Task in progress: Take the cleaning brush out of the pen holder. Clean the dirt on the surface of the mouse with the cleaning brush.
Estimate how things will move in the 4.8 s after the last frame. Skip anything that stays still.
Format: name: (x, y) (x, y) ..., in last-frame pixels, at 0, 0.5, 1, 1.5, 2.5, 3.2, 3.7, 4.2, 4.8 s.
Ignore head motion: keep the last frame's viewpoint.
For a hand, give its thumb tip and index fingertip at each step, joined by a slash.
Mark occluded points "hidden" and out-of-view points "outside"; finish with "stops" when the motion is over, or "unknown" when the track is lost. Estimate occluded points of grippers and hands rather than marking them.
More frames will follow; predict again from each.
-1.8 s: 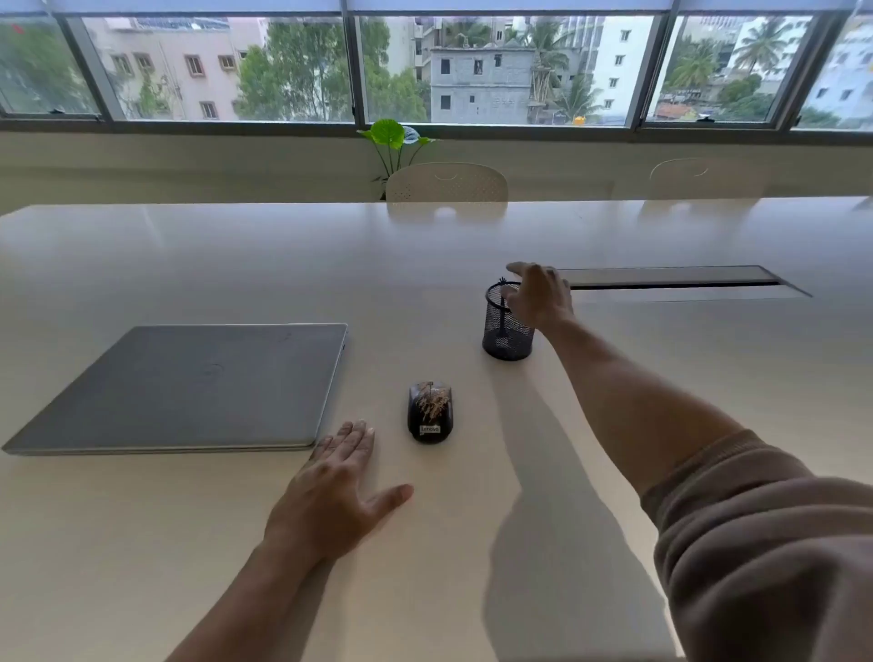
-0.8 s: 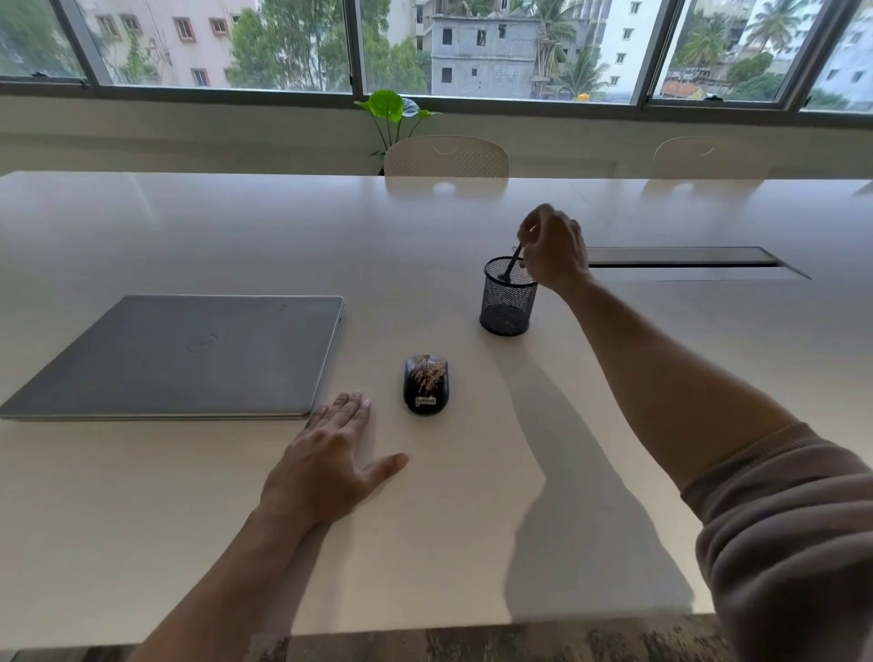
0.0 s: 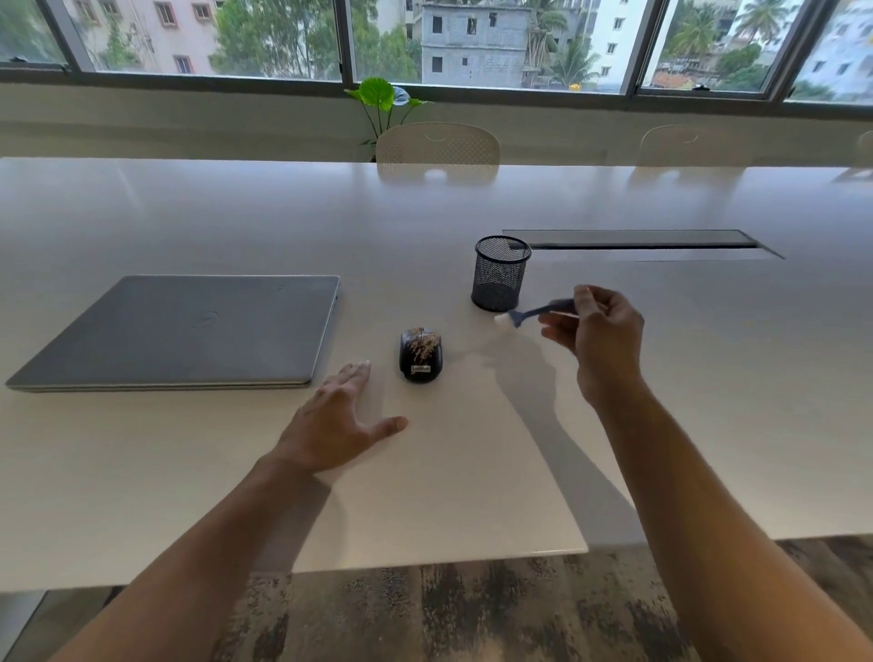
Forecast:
small blue cleaning brush: (543, 310) (552, 361) (556, 379) (568, 388) (606, 499) (542, 647) (552, 649) (557, 610) (549, 629)
black Lenovo computer mouse: (420, 355) (420, 355) (422, 352) (432, 366) (465, 565) outside outside outside outside
left hand: (408, 419)/(367, 354) (426, 394)/(398, 315) (430, 394)/(419, 312) (442, 410)/(427, 319) outside/(454, 470) outside outside/(435, 657) outside/(454, 646) outside/(461, 649)
right hand: (583, 289)/(576, 289) (592, 346)/(584, 345) (597, 362)/(589, 360) (610, 373)/(602, 370) (666, 490)/(653, 483) (612, 645)/(601, 623) (599, 623)/(597, 621) (607, 596)/(603, 582) (595, 611)/(590, 600)

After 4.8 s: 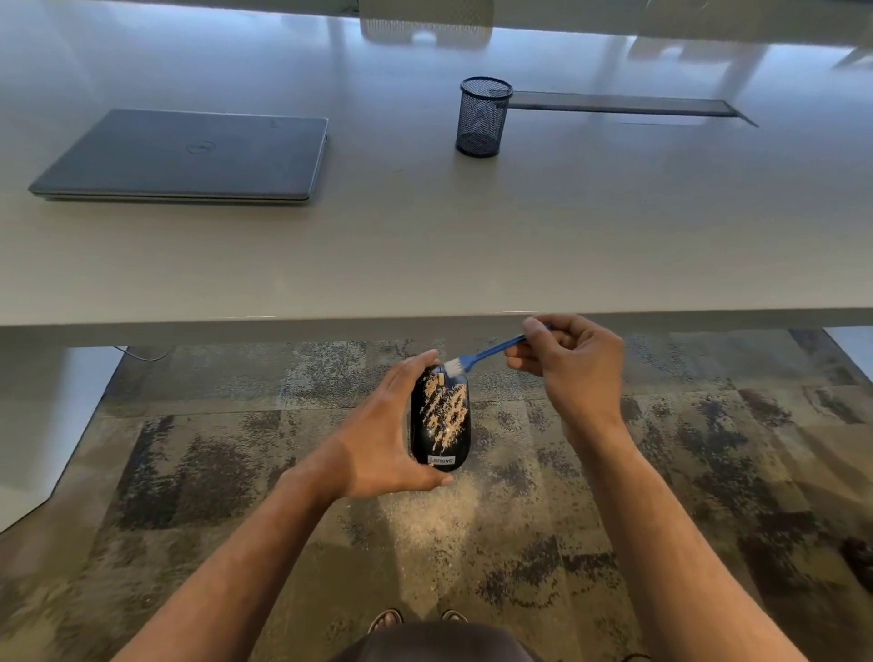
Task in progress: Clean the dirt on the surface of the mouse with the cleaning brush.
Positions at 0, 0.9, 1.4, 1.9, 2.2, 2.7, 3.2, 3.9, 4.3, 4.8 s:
small blue cleaning brush: (499, 348) (506, 373) (522, 373) (514, 373) (523, 384) (517, 395) (503, 408) (502, 423) (493, 438) (478, 434)
left hand: (456, 482)/(435, 350) (455, 483)/(428, 349) (454, 484)/(425, 352) (455, 488)/(430, 355) (452, 486)/(425, 353) (452, 486)/(425, 356) (454, 490)/(426, 358) (446, 480)/(419, 355) (448, 473)/(420, 350) (447, 466)/(420, 343)
right hand: (531, 323)/(530, 322) (542, 346)/(540, 344) (561, 349)/(558, 347) (556, 350)/(554, 347) (564, 360)/(561, 358) (560, 375)/(557, 369) (545, 388)/(542, 381) (545, 402)/(540, 394) (538, 418)/(532, 407) (487, 432)/(495, 406)

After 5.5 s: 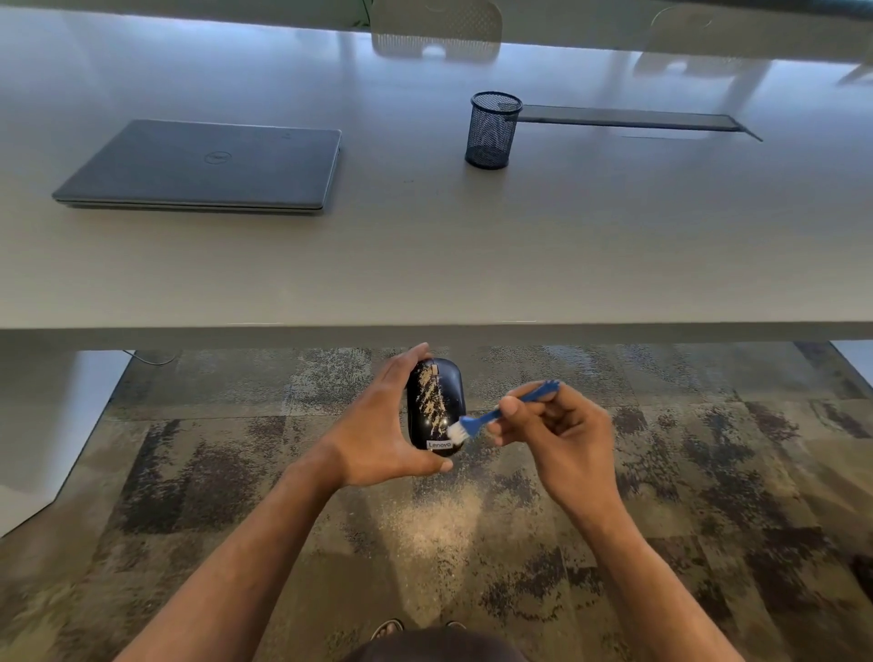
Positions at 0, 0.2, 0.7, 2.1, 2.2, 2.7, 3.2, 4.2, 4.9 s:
small blue cleaning brush: (502, 411) (518, 377) (496, 377) (497, 348) (499, 355) (508, 363) (521, 366) (508, 460) (516, 422)
black Lenovo computer mouse: (436, 407) (438, 409) (440, 416) (454, 438) (452, 438) (453, 439) (453, 441) (446, 437) (442, 430)
left hand: (455, 464)/(427, 343) (456, 468)/(429, 345) (458, 476)/(433, 348) (470, 505)/(449, 364) (471, 504)/(448, 365) (470, 504)/(449, 367) (472, 506)/(448, 368) (466, 498)/(439, 367) (462, 493)/(434, 363)
right hand: (509, 404)/(506, 398) (522, 370)/(521, 367) (498, 367)/(497, 367) (502, 329)/(503, 340) (504, 337)/(504, 348) (516, 348)/(515, 357) (527, 349)/(524, 357) (504, 458)/(503, 444) (514, 419)/(511, 408)

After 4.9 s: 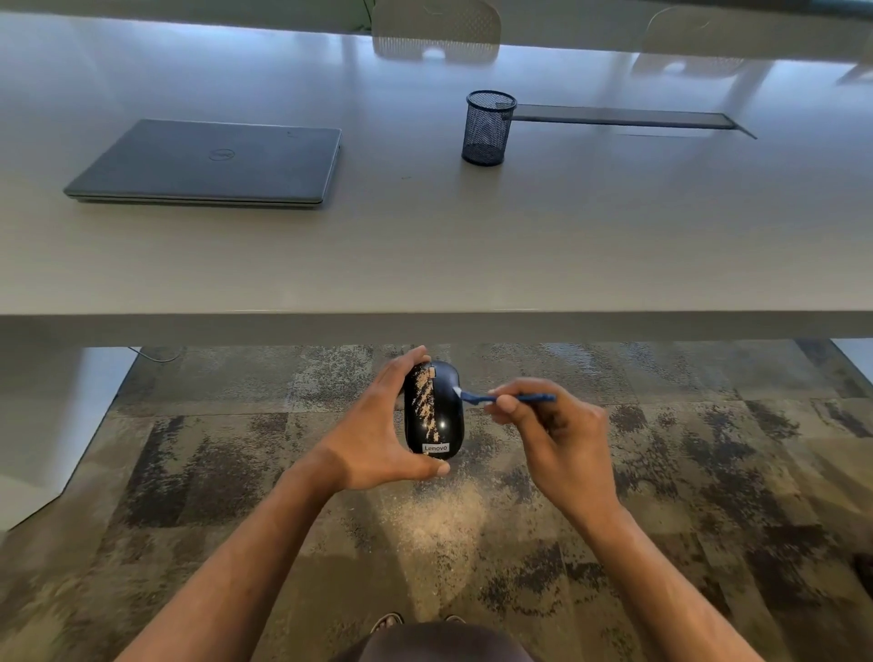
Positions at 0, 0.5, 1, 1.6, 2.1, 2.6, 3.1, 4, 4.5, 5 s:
small blue cleaning brush: (502, 399) (514, 397) (486, 447) (490, 438) (465, 421) (515, 403) (529, 406) (519, 329) (511, 353) (517, 361)
black Lenovo computer mouse: (434, 410) (435, 406) (433, 399) (439, 395) (445, 390) (447, 391) (450, 388) (464, 407) (460, 412) (453, 415)
left hand: (452, 468)/(426, 346) (452, 464)/(429, 344) (449, 454)/(425, 338) (458, 448)/(433, 332) (467, 447)/(439, 332) (464, 444)/(440, 329) (465, 443)/(442, 329) (478, 468)/(461, 342) (473, 474)/(456, 347) (470, 477)/(448, 348)
right hand: (500, 395)/(498, 386) (512, 398)/(510, 381) (483, 452)/(480, 435) (490, 441)/(490, 425) (463, 413)/(458, 408) (513, 394)/(507, 393) (527, 398)/(522, 397) (526, 318)/(520, 323) (514, 336)/(511, 346) (522, 340)/(517, 352)

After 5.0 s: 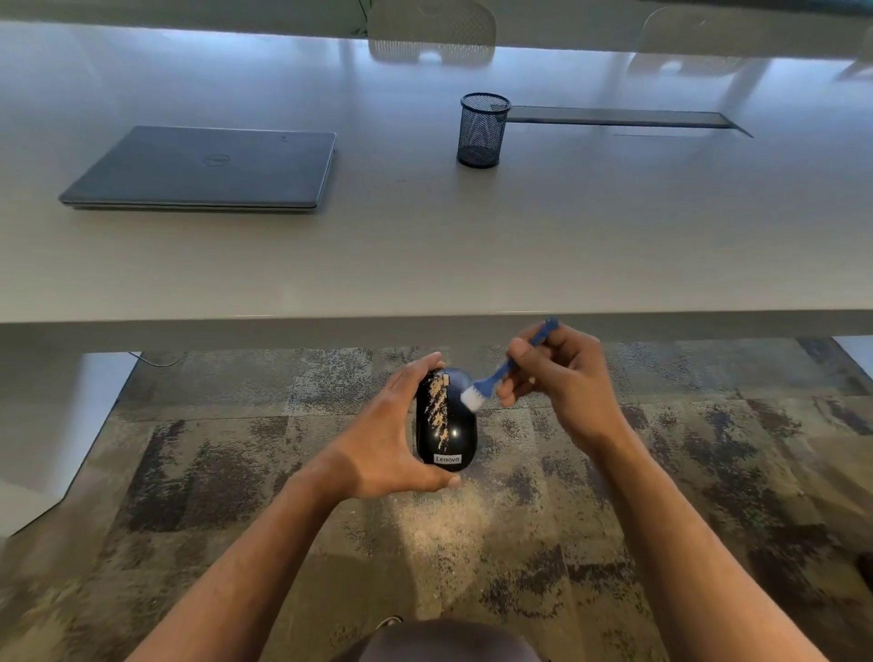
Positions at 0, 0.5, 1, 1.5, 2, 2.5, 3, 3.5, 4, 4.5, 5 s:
small blue cleaning brush: (510, 364) (506, 367) (511, 382) (507, 367) (489, 357) (500, 335) (451, 357) (442, 371) (435, 378) stops
black Lenovo computer mouse: (446, 419) (449, 429) (430, 426) (435, 428) (435, 429) (442, 428) (454, 436) (449, 430) stops
left hand: (463, 481)/(441, 352) (465, 492)/(446, 359) (445, 488)/(425, 358) (448, 492)/(432, 361) (449, 491)/(434, 363) (457, 491)/(442, 360) (464, 497)/(439, 344) (463, 494)/(446, 361) (459, 487)/(432, 357) (462, 486)/(434, 357) (458, 493)/(429, 356)
right hand: (514, 343)/(510, 355) (508, 351)/(506, 360) (516, 364)/(511, 374) (512, 355)/(504, 359) (493, 342)/(489, 350) (507, 325)/(501, 329) (463, 351)/(449, 350) (453, 371)/(438, 358) (455, 421)/(457, 347) (456, 449)/(452, 380) (455, 445)/(451, 378)

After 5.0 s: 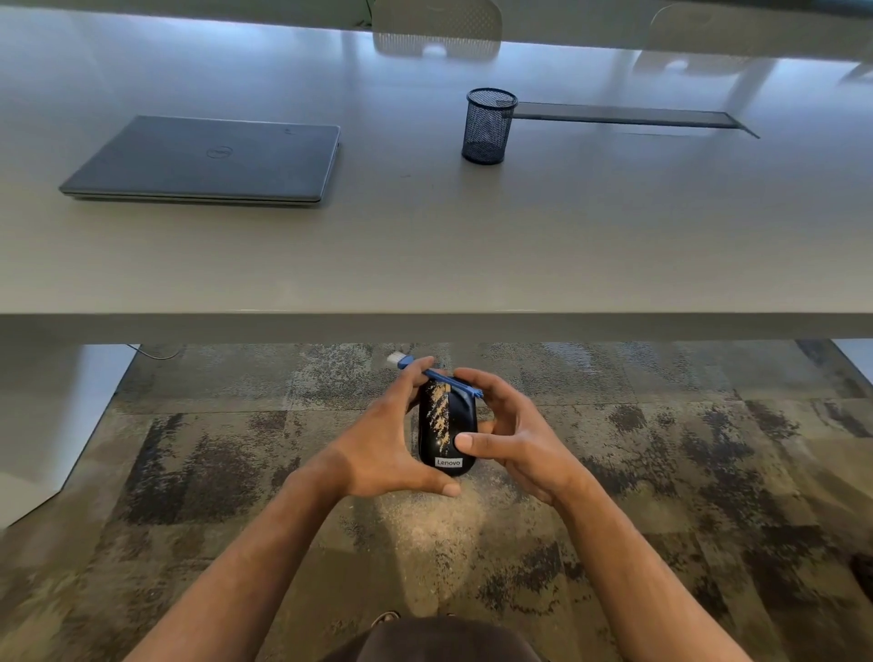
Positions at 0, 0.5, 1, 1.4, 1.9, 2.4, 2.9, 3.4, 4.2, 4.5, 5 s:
small blue cleaning brush: (436, 375) (411, 355) (404, 351) (390, 356) (405, 437) (385, 434) (388, 446) (353, 410) (387, 434) (396, 453) (408, 447)
black Lenovo computer mouse: (447, 426) (452, 428) (453, 430) (448, 420) (441, 409) (443, 397) (446, 398) (447, 395) (442, 389) (440, 391) (440, 397)
left hand: (462, 491)/(433, 354) (423, 384)/(414, 346) (409, 357)/(412, 360) (400, 366)/(404, 357) (420, 439)/(412, 430) (399, 430)/(394, 432) (406, 447)/(400, 441) (368, 412)/(365, 409) (397, 434)/(386, 438) (411, 451)/(398, 455) (418, 448)/(403, 438)
right hand: (459, 444)/(455, 376) (465, 449)/(458, 378) (467, 450)/(461, 379) (462, 440)/(456, 372) (452, 429)/(447, 365) (456, 417)/(450, 356) (461, 418)/(451, 358) (458, 414)/(452, 356) (454, 406)/(453, 352) (452, 409)/(450, 353) (451, 416)/(449, 358)

